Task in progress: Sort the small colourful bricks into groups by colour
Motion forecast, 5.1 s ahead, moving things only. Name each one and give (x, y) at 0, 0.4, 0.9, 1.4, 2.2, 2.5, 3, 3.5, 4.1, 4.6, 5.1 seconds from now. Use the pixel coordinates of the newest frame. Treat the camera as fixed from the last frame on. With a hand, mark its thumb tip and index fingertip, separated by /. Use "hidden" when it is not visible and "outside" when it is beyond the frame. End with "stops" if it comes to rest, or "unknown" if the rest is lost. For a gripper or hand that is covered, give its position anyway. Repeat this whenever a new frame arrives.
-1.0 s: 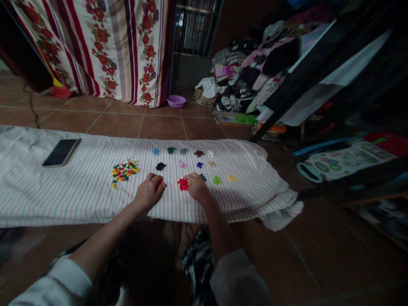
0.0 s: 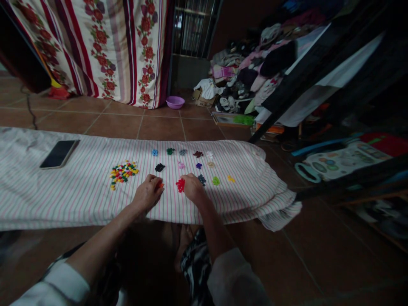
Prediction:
small yellow brick: hidden hidden hidden hidden hidden (136, 170) (148, 167) (186, 165) (229, 174) (233, 179) hidden
left hand: (162, 187)/(161, 182) (162, 186)/(162, 182) (162, 188)/(161, 180) (140, 181)/(142, 181) (134, 191)/(137, 191) stops
right hand: (188, 183)/(181, 181) (186, 177)/(180, 173) (169, 173)/(163, 170) (147, 175)/(141, 174) (138, 170)/(135, 169) (138, 170)/(136, 170) (147, 168)/(146, 167) (184, 165)/(182, 164) (229, 177)/(228, 174) (237, 184)/(234, 180) (226, 175)/(225, 172)

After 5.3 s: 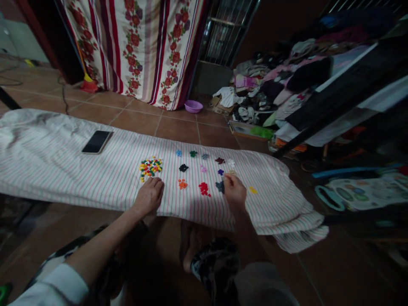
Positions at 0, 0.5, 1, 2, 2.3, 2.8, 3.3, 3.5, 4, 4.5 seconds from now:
small yellow brick: hidden hidden hidden (163, 171) (170, 168) (230, 175) (255, 189) (253, 190) stops
left hand: (163, 188)/(165, 188) (165, 204)/(164, 186) (164, 206)/(164, 186) (164, 205)/(164, 186) (168, 203)/(165, 185) stops
right hand: (228, 179)/(224, 176) (166, 175)/(161, 171) (164, 172)/(160, 169) (165, 173)/(163, 171) (172, 172)/(168, 168) (232, 179)/(228, 174) (258, 193)/(253, 189) (257, 194)/(252, 188) (252, 192)/(249, 188) (249, 191)/(248, 188)

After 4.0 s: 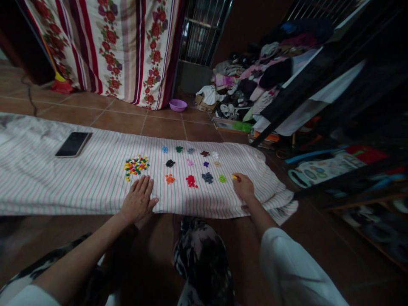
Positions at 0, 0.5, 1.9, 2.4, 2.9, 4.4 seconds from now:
right hand: (235, 179)/(232, 176) (232, 179)/(231, 176) (184, 163)/(179, 161) (151, 167)/(146, 165) (148, 166)/(146, 166) (233, 177)/(233, 175)

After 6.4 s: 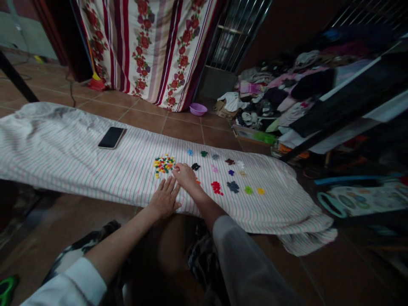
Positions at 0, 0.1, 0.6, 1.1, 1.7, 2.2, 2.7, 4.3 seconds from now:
small green brick: hidden (169, 167) (176, 165) (209, 154) (208, 152) (208, 153) hidden hidden
right hand: (175, 170)/(174, 168) (173, 170)/(172, 168) (179, 168)/(176, 166) (212, 157)/(209, 156) (211, 154)/(207, 152) (211, 154)/(207, 152) (186, 159)/(182, 158) unknown

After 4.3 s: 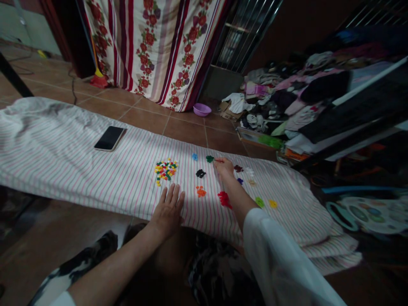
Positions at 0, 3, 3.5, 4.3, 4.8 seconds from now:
small yellow brick: hidden hidden hidden (170, 173) (200, 173)

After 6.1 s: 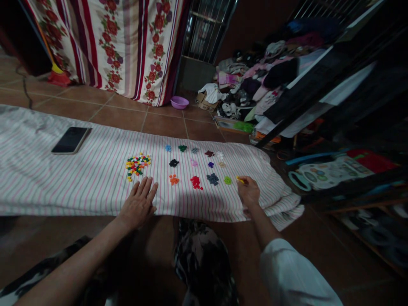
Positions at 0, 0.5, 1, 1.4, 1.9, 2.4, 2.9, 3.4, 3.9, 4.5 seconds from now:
small yellow brick: hidden hidden hidden (149, 160) (151, 160) (191, 162) (244, 181) (241, 182) hidden hidden
right hand: (240, 181)/(239, 180) (228, 170)/(227, 166) (159, 165)/(154, 163) (149, 163)/(149, 162) (154, 164)/(151, 162) (193, 165)/(191, 162) (245, 184)/(244, 180) (244, 185)/(242, 182) (241, 186)/(237, 183) (175, 163)/(169, 160)

